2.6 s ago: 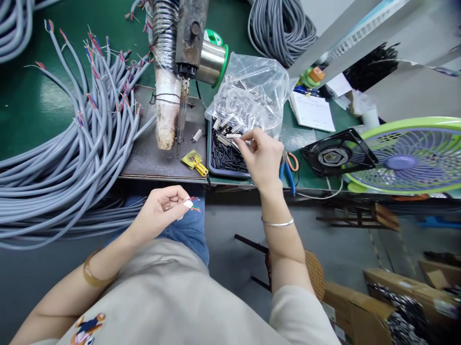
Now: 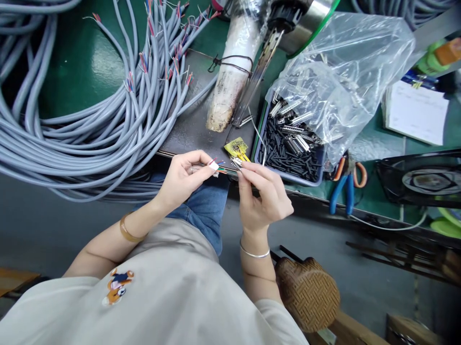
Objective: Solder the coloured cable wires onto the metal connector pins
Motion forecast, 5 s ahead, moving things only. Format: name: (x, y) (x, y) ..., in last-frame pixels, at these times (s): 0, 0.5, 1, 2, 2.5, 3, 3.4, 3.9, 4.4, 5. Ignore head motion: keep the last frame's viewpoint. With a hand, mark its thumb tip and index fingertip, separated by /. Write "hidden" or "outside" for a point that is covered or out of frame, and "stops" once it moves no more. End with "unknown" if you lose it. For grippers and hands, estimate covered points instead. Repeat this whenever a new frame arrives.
grey cable with coloured wire ends: (217, 169) (220, 161) (221, 157) (223, 154) (223, 151) (223, 156) (223, 153) (223, 150) stops
metal pin connector: (236, 164) (230, 154) (231, 151) (234, 150) (236, 147) (233, 151) (232, 148) (232, 147) stops
thin silver solder wire: (260, 137) (258, 132) (261, 129) (261, 128) (262, 128) (260, 126) (259, 128) (262, 127) (259, 129) (257, 129)
left hand: (262, 168)/(255, 173) (261, 161)/(256, 164) (261, 157)/(257, 163) (262, 155)/(257, 161) (262, 153)/(256, 159) (265, 159)/(259, 165) (265, 156)/(257, 161) (261, 153)/(255, 159) stops
right hand: (279, 174)/(278, 171) (273, 166)/(275, 168) (273, 164)/(273, 166) (273, 162)/(273, 163) (272, 160)/(272, 161) (273, 162)/(275, 164) (271, 161)/(273, 163) (270, 159)/(272, 159) (269, 160)/(273, 162) (270, 155)/(272, 157)

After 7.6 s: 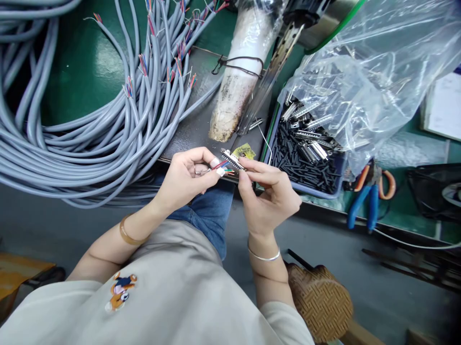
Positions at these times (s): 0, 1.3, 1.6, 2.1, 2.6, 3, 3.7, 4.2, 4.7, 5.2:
grey cable with coloured wire ends: (220, 168) (219, 157) (220, 155) (221, 151) (217, 156) (218, 152) (219, 151) (218, 154) (218, 161) (219, 157)
metal pin connector: (232, 161) (230, 157) (230, 154) (233, 151) (229, 154) (228, 152) (231, 153) (228, 153) (230, 158) (228, 155)
left hand: (269, 174)/(256, 172) (266, 163)/(255, 164) (270, 158)/(255, 161) (271, 154)/(253, 158) (266, 160)/(253, 161) (268, 156)/(253, 159) (269, 153)/(252, 159) (269, 157)/(253, 160) (262, 167)/(252, 167) (262, 162)/(255, 165)
right hand: (278, 173)/(281, 176) (273, 172)/(274, 178) (274, 169)/(275, 173) (272, 166)/(274, 171) (271, 169)/(272, 175) (271, 166)/(271, 171) (269, 165)/(269, 172) (267, 165)/(268, 173) (318, 184)/(344, 167) (273, 170)/(274, 174)

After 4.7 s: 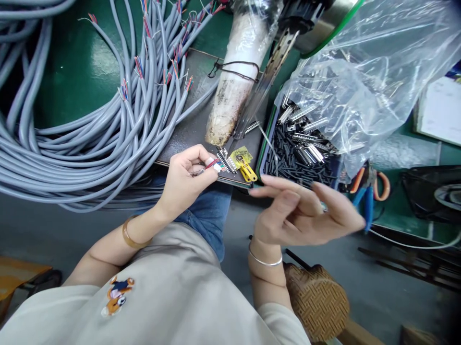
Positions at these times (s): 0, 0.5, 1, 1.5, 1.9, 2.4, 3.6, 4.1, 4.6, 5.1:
grey cable with coloured wire ends: (215, 165) (215, 161) (217, 157) (215, 160) (216, 158) (217, 162) (216, 189) (214, 190) (214, 188) (216, 192)
metal pin connector: (227, 162) (225, 158) (229, 156) (227, 160) (228, 158) (229, 160) (233, 179) (235, 180) (232, 180) (237, 192)
thin silver solder wire: (269, 144) (259, 144) (260, 141) (262, 142) (258, 141) (260, 142) (262, 141) (253, 146) (254, 146) (252, 142)
left hand: (259, 171)/(249, 171) (259, 166)/(252, 168) (265, 162)/(253, 165) (262, 166)/(252, 167) (264, 164)/(254, 167) (266, 164)/(255, 167) (262, 193)/(262, 197) (262, 195)/(254, 190) (259, 193)/(252, 186) (260, 199)/(257, 189)
right hand: (315, 188)/(339, 172) (270, 173)/(271, 178) (271, 170)/(271, 174) (269, 172)/(270, 182) (269, 168)/(271, 175) (270, 172)/(273, 182) (274, 180)/(279, 189) (282, 194)/(288, 203) (278, 196)/(285, 204) (278, 191)/(284, 197)

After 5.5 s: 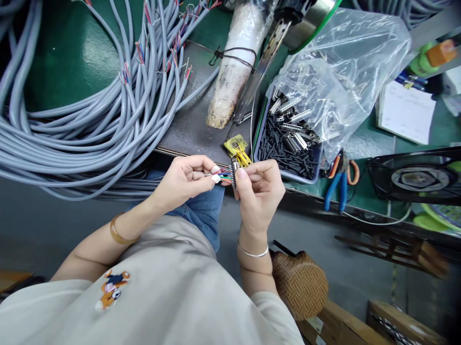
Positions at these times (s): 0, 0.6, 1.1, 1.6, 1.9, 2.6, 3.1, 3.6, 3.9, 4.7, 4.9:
grey cable with coloured wire ends: (219, 175) (215, 171) (217, 149) (220, 140) (219, 139) (215, 169) (215, 176) (217, 175) (218, 175) (215, 163) (214, 158)
metal pin connector: (235, 174) (229, 170) (229, 148) (233, 142) (234, 145) (239, 163) (234, 166) (233, 165) (232, 166) (226, 155) (223, 153)
left hand: (263, 184)/(258, 178) (264, 176)/(254, 175) (265, 151)/(252, 159) (266, 141)/(255, 151) (267, 143)/(253, 150) (263, 174)/(266, 165) (259, 182)/(265, 184) (258, 180)/(261, 169) (264, 180)/(262, 184) (265, 165)/(251, 166) (262, 160)/(252, 162)
right hand: (275, 169)/(281, 178) (275, 170)/(275, 170) (268, 165)/(268, 165) (269, 156)/(270, 157) (268, 159)/(269, 163) (276, 166)/(279, 171) (283, 173)/(287, 176) (277, 172)/(280, 176) (276, 170)/(280, 173) (272, 172)/(270, 173) (267, 169)/(267, 173)

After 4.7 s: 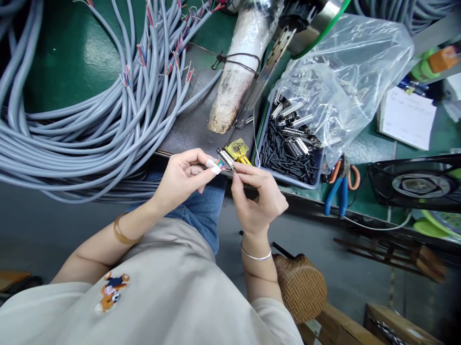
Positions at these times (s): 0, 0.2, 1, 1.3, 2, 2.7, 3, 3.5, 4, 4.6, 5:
grey cable with coloured wire ends: (215, 167) (214, 162) (218, 149) (220, 145) (219, 148) (218, 150) (218, 150) (226, 178) (216, 175) stops
metal pin connector: (227, 159) (224, 156) (230, 145) (232, 144) (229, 146) (228, 146) (227, 145) (241, 177) (232, 172) (232, 173) (227, 174)
thin silver solder wire: (255, 136) (254, 136) (256, 133) (256, 135) (253, 135) (257, 130) (253, 133) (267, 124) (262, 112) stops
left hand: (266, 170)/(252, 170) (263, 165)/(253, 166) (257, 150)/(256, 156) (258, 149)/(256, 155) (257, 153)/(257, 160) (258, 153)/(256, 160) (258, 155)/(256, 161) (271, 183)/(264, 177) (262, 186)/(255, 182) (255, 185)/(252, 175) (264, 182)/(251, 183)
right hand: (273, 177)/(271, 178) (268, 174)/(268, 178) (272, 164)/(270, 169) (271, 162)/(270, 164) (270, 160)/(269, 162) (269, 159)/(271, 168) (267, 160)/(267, 166) (275, 177)/(279, 182) (271, 169)/(278, 178) (270, 168)/(280, 177) (270, 170)/(273, 178)

